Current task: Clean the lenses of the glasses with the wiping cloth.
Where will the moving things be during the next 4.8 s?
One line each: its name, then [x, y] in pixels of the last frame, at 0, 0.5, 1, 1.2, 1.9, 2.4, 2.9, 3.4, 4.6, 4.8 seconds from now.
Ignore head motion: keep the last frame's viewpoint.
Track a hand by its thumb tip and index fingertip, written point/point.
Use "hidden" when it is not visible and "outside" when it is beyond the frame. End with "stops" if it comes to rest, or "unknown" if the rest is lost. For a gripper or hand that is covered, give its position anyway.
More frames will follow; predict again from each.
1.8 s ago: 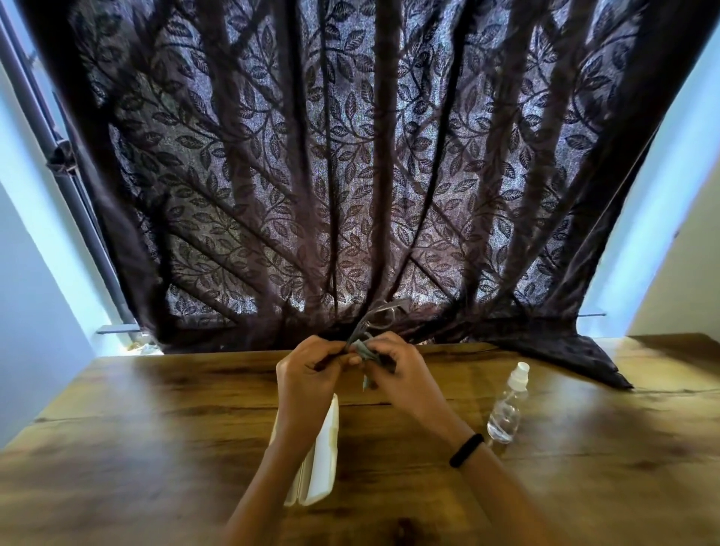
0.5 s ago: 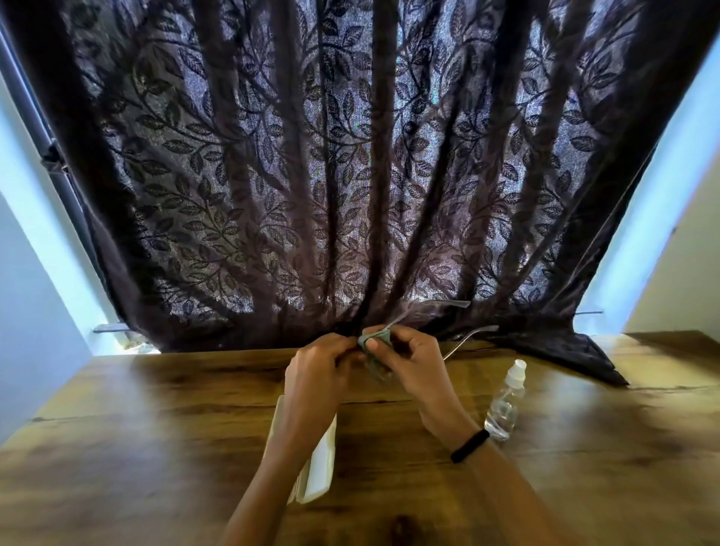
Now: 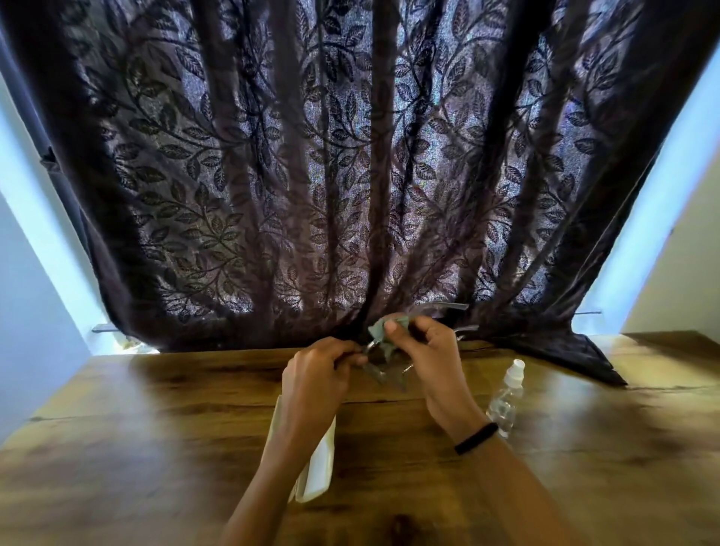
clear-framed eyeglasses: [385, 358] [394, 358] [395, 332] [395, 338] [382, 356] [386, 356] [391, 361] [390, 381] [385, 373] [383, 385]
green wiping cloth: [388, 332] [435, 303] [378, 343] [377, 345] [475, 298] [429, 348] [432, 346] [463, 317] [434, 355] [450, 336]
left hand: [358, 354]/[361, 347] [372, 369]/[368, 361] [361, 362]/[369, 346] [362, 363]/[366, 348] [348, 352]/[345, 335] [350, 348]/[349, 331] [350, 350]/[352, 331] [353, 353]/[357, 341] [341, 352]/[340, 336] [345, 359]/[349, 349]
right hand: [385, 324]/[380, 320] [444, 293]/[441, 290] [362, 340]/[362, 335] [360, 341]/[363, 336] [485, 291]/[482, 286] [424, 347]/[423, 338] [423, 339]/[425, 336] [447, 307]/[457, 300] [420, 350]/[425, 343] [436, 330]/[444, 323]

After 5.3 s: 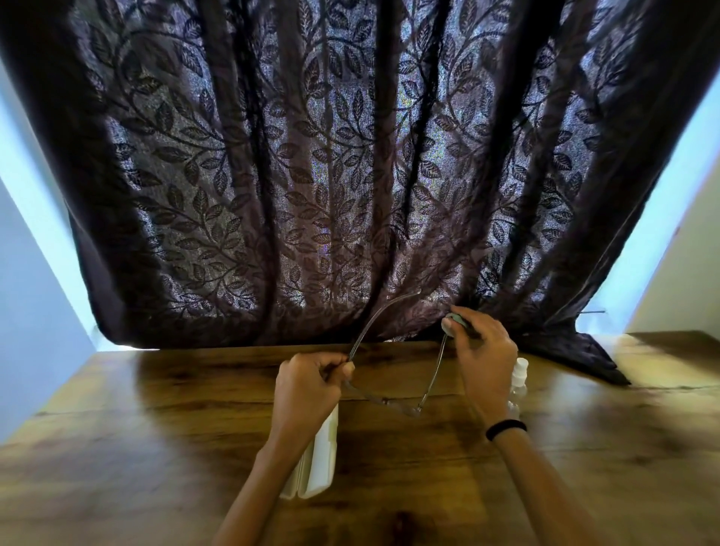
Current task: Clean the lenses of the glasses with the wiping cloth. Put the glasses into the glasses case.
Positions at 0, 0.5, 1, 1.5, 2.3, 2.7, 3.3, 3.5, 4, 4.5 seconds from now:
clear-framed eyeglasses: [387, 394] [356, 385] [362, 378] [371, 382] [379, 385] [375, 383] [379, 380] [381, 380] [384, 383] [374, 382]
green wiping cloth: [454, 325] [442, 359] [420, 390] stops
left hand: [350, 362]/[355, 365] [315, 361]/[322, 364] [313, 360]/[318, 352] [321, 364]/[325, 352] [326, 373]/[333, 359] [329, 368]/[330, 351] [335, 373]/[337, 358] [338, 381]/[341, 369] [343, 395]/[346, 387] [335, 409]/[335, 399]
right hand: [448, 319]/[452, 305] [446, 342]/[449, 343] [423, 359]/[412, 351] [427, 362]/[412, 358] [416, 371]/[411, 374] [403, 376]/[400, 370] [425, 374]/[418, 370] [431, 370]/[424, 367] [430, 367]/[425, 366] [415, 374]/[415, 367]

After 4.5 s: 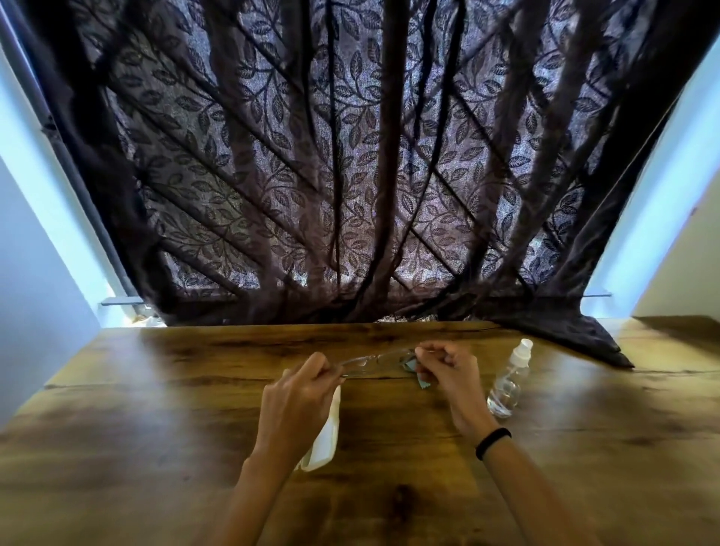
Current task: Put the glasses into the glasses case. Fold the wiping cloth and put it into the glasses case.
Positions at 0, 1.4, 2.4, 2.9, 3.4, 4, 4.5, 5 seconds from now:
clear-framed eyeglasses: [377, 360] [321, 408] [332, 418] [325, 415] [313, 405] stops
green wiping cloth: [417, 368] [417, 368] [417, 368] [417, 368] [417, 368] [419, 367] [423, 364] [412, 395]
translucent glasses case: [322, 435] [322, 435] [313, 420] [309, 417] [292, 409] [297, 396] [293, 412] [293, 412]
left hand: [338, 386]/[337, 377] [316, 503]/[331, 469] [326, 501]/[338, 464] [326, 472]/[323, 459] [318, 456]/[310, 447] [337, 422]/[331, 413] [411, 395]/[409, 381] [415, 378]/[414, 371]
right hand: [418, 353]/[417, 347] [336, 372]/[332, 365] [351, 384]/[351, 386] [349, 379]/[349, 376] [334, 356]/[324, 363] [427, 365]/[431, 357] [424, 375]/[423, 372] [423, 362]/[417, 371]

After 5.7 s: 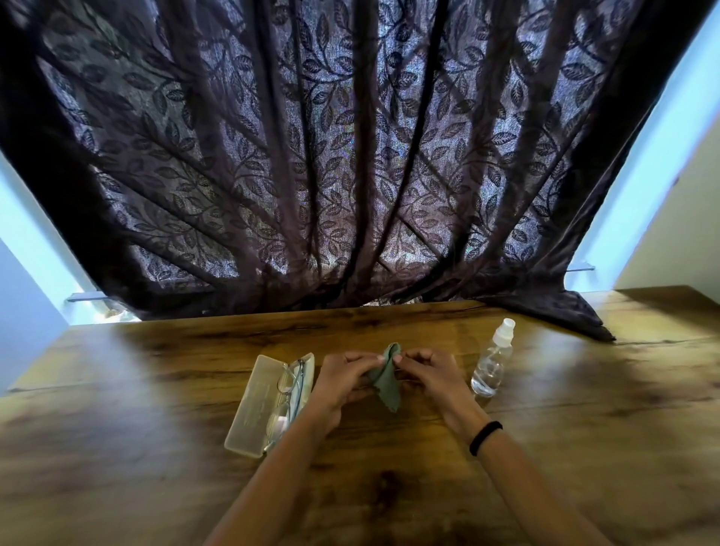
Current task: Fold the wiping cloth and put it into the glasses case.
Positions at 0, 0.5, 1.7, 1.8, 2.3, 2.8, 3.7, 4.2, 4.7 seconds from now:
green wiping cloth: [386, 377] [392, 373] [394, 395] [393, 396] [395, 405] [405, 405] [361, 409] [374, 409] [378, 410]
left hand: [383, 358]/[385, 357] [367, 354]/[373, 350] [362, 374]/[363, 360] [362, 378]/[365, 365] [359, 406]/[371, 394] [399, 426]/[397, 398] [388, 456]/[376, 414] [368, 410]/[367, 402] [374, 411]/[366, 390]
right hand: [394, 357]/[390, 359] [412, 350]/[409, 354] [422, 373]/[413, 362] [424, 377]/[414, 364] [436, 402]/[423, 399] [421, 390]/[421, 369] [357, 388]/[365, 385] [391, 370]/[391, 366] [393, 397]/[392, 390]

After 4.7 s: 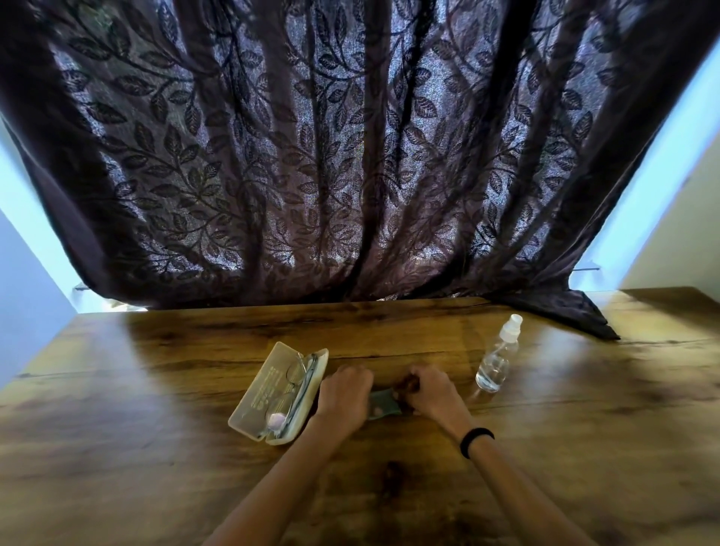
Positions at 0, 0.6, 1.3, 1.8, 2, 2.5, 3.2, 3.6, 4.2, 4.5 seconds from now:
green wiping cloth: [384, 403] [381, 402] [292, 370] [286, 382] [288, 381] [296, 382] [309, 386] [316, 385] stops
translucent glasses case: [279, 393] [279, 393] [279, 393] [279, 393] [279, 393] [279, 393] [295, 396] stops
left hand: [380, 404]/[372, 383] [387, 401]/[381, 389] [278, 378]/[277, 370] [268, 387]/[268, 387] [263, 386]/[260, 381] [251, 371]/[265, 387] [282, 380]/[291, 384] [292, 374]/[297, 376] stops
right hand: [398, 391]/[397, 383] [391, 397]/[389, 390] [299, 351]/[298, 345] [285, 362]/[288, 361] [291, 357]/[293, 355] [293, 353]/[301, 350] [303, 365]/[307, 357] [312, 366]/[315, 358] [314, 387]/[303, 378] [316, 390]/[302, 383]

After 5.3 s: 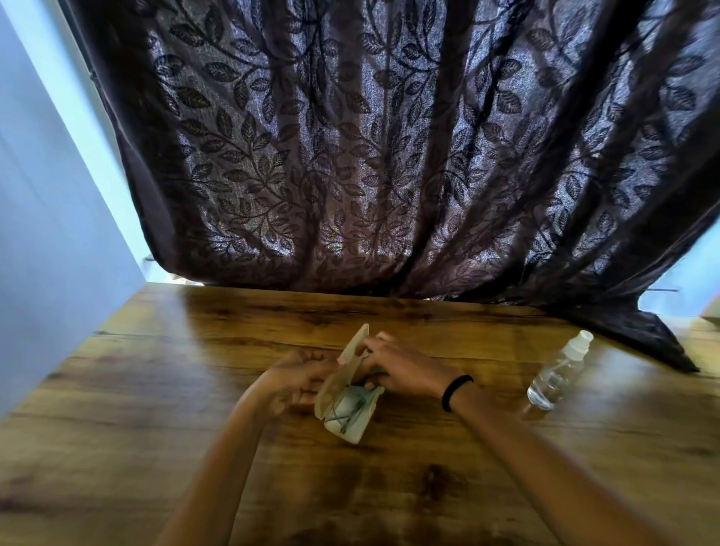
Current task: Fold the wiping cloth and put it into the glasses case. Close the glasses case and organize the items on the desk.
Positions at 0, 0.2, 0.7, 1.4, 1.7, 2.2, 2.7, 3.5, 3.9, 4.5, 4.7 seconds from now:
green wiping cloth: [359, 394] [365, 381] hidden hidden hidden hidden hidden hidden hidden hidden hidden
translucent glasses case: [350, 386] [355, 386] [368, 389] [371, 392] [369, 393] [368, 394] [363, 370] stops
clear spray bottle with white nozzle: [558, 374] [558, 374] [558, 374] [558, 374] [558, 374] [558, 374] [558, 374] [558, 374] [560, 375] [440, 314] [396, 303]
left hand: [346, 363]/[346, 364] [351, 365]/[347, 361] [378, 389]/[355, 354] [388, 403]/[361, 356] [389, 402]/[362, 358] [390, 394]/[356, 355] [387, 367]/[348, 336] [550, 360]/[512, 336] [588, 369]/[572, 349] [457, 308]/[447, 296] [408, 292]/[400, 282]
right hand: [365, 380]/[350, 373] [365, 369]/[354, 356] [398, 331]/[393, 342] [385, 349]/[389, 349] [383, 353]/[393, 347] [374, 347]/[388, 341] [373, 332]/[379, 327] [551, 304]/[556, 297] [579, 345]/[582, 335] [453, 283]/[453, 282] [405, 270]/[403, 269]

